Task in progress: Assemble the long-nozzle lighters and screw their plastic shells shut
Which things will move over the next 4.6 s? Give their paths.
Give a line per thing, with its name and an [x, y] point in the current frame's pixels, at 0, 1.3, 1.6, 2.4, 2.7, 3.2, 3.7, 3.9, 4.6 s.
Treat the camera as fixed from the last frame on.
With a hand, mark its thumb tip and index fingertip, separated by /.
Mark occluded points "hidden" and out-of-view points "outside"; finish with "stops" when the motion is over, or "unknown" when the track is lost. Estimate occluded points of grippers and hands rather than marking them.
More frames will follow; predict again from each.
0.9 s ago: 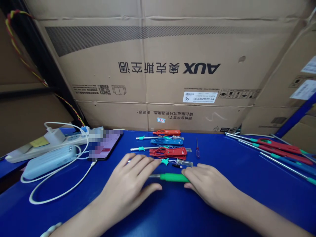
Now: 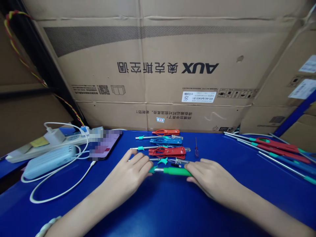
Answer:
green long-nozzle lighter: [175, 171] [165, 184] [165, 188] [165, 191] [166, 190] [159, 180] [145, 187] stops
left hand: [153, 169]/[150, 170] [159, 183]/[157, 184] [159, 186]/[157, 186] [162, 193]/[156, 194] [164, 197]/[160, 195] [160, 184]/[160, 182] [161, 190]/[164, 187] [157, 191]/[161, 189] [163, 196]/[162, 189]
right hand: [186, 176]/[187, 176] [183, 188]/[183, 188] [185, 197]/[180, 191] [183, 202]/[175, 191] [178, 198]/[178, 192] [184, 187]/[186, 187] [183, 185]/[183, 180] [184, 174]/[180, 177] [183, 172]/[181, 178]

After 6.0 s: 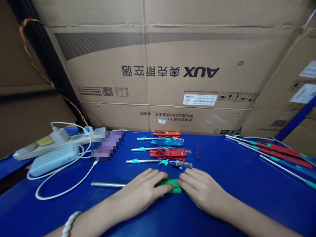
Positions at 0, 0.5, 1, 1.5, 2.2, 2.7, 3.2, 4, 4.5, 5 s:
small red-handled screwdriver: [197, 151] [197, 151] [197, 152] [201, 149] [194, 162] [187, 159] [186, 163] [188, 167] [183, 165] [185, 166]
left hand: [164, 192]/[175, 188] [169, 193]/[173, 192] [173, 192]/[179, 188] [170, 189]/[179, 188] [173, 188]/[181, 187] [173, 188]/[181, 187] [172, 188]/[180, 188] stops
right hand: [183, 186]/[179, 188] [184, 183]/[179, 189] [201, 153]/[193, 154] [202, 148]/[197, 149] [197, 160]/[192, 161] [184, 163]/[180, 153] [182, 163]/[177, 156] [184, 168]/[178, 164] [185, 166]/[178, 159] [185, 169]/[178, 162]

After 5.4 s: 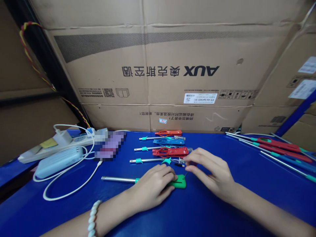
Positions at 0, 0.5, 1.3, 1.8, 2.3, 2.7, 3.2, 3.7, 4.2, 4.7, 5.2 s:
right hand: [189, 167]/[183, 162] [187, 163]/[183, 158] [193, 164]/[179, 159] [190, 167]/[175, 163] [190, 166]/[175, 162] [187, 169]/[178, 166] [190, 164]/[178, 156] [185, 166]/[177, 159] [191, 162]/[182, 163] [186, 161]/[185, 163] [192, 158]/[182, 154]

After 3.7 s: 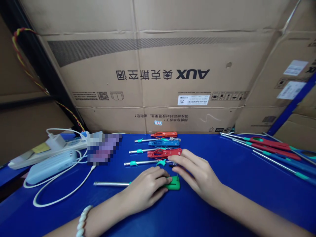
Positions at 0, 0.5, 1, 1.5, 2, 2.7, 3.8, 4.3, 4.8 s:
green long-nozzle lighter: [143, 184] [144, 183] [144, 183] [144, 183] [143, 184] [148, 186] [213, 158] [241, 160] [240, 158]
small red-handled screwdriver: [178, 164] [179, 164] [180, 164] [181, 163] [180, 164] [184, 156] hidden hidden hidden
left hand: [167, 189]/[174, 184] [168, 188]/[175, 184] [168, 188]/[175, 185] [168, 188]/[176, 184] [167, 189]/[174, 184] [161, 183]/[172, 184] outside/[173, 236] [171, 226]/[167, 226] [168, 212]/[165, 214]
right hand: [176, 167]/[168, 161] [181, 163]/[173, 164] [177, 162]/[177, 164] [183, 159]/[174, 156] [180, 165]/[177, 168] [185, 164]/[180, 168] [203, 154]/[206, 158] [234, 155]/[238, 156] [231, 150]/[234, 150]

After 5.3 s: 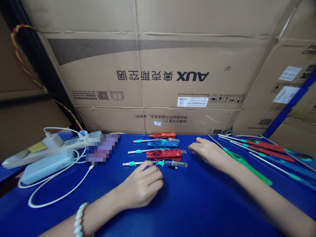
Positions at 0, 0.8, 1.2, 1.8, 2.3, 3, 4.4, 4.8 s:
red plastic shell half: [164, 153] [164, 153] [165, 154] [171, 148] [167, 154] [165, 161] [167, 162] [167, 162]
red plastic shell half: [165, 158] [165, 158] [165, 159] [164, 156] [166, 165] [166, 174] stops
metal nozzle assembly with teal trigger: [148, 163] [148, 163] [148, 163] [149, 163] [148, 173] [146, 183] stops
clear lighter fuel tank: [181, 164] [181, 164] [181, 164] [181, 164] [184, 173] [186, 183] [185, 184] [189, 183]
left hand: [158, 182]/[161, 188] [152, 163]/[159, 161] [154, 161]/[159, 160] [157, 163]/[164, 160] [155, 173]/[165, 171] [154, 182]/[165, 182] [160, 171]/[164, 170] [178, 160]/[178, 162]
right hand: [196, 149]/[191, 153] [187, 155]/[183, 150] [177, 156]/[173, 149] [184, 151]/[181, 148] [180, 156]/[178, 152] [180, 165]/[177, 158] [188, 188]/[192, 182] [195, 188]/[197, 185]

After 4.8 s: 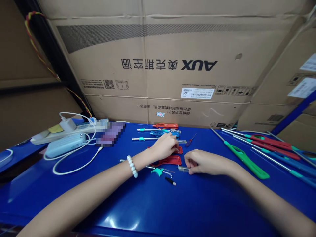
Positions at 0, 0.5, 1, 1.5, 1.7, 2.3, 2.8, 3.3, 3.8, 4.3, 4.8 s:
clear lighter fuel tank: [185, 169] [185, 171] [175, 152] [178, 154] [177, 157] [177, 158] [178, 155] [172, 158] [172, 162] [171, 158] [182, 145]
left hand: [177, 149]/[178, 150] [177, 148]/[178, 149] [168, 147]/[166, 148] [169, 151]/[167, 153] [170, 153]/[168, 153] [173, 156]/[171, 164] [168, 153]/[166, 161] [168, 155]/[166, 164] [167, 159]/[166, 168] [166, 157]/[165, 164] [157, 150]/[161, 153]
right hand: [190, 173]/[193, 171] [190, 175]/[193, 171] [175, 155]/[173, 154] [175, 156]/[174, 157] [174, 158]/[175, 161] [173, 158]/[171, 161] [173, 157]/[173, 158] [169, 159]/[173, 165] [168, 162]/[173, 168] [169, 158]/[172, 163] [178, 147]/[183, 150]

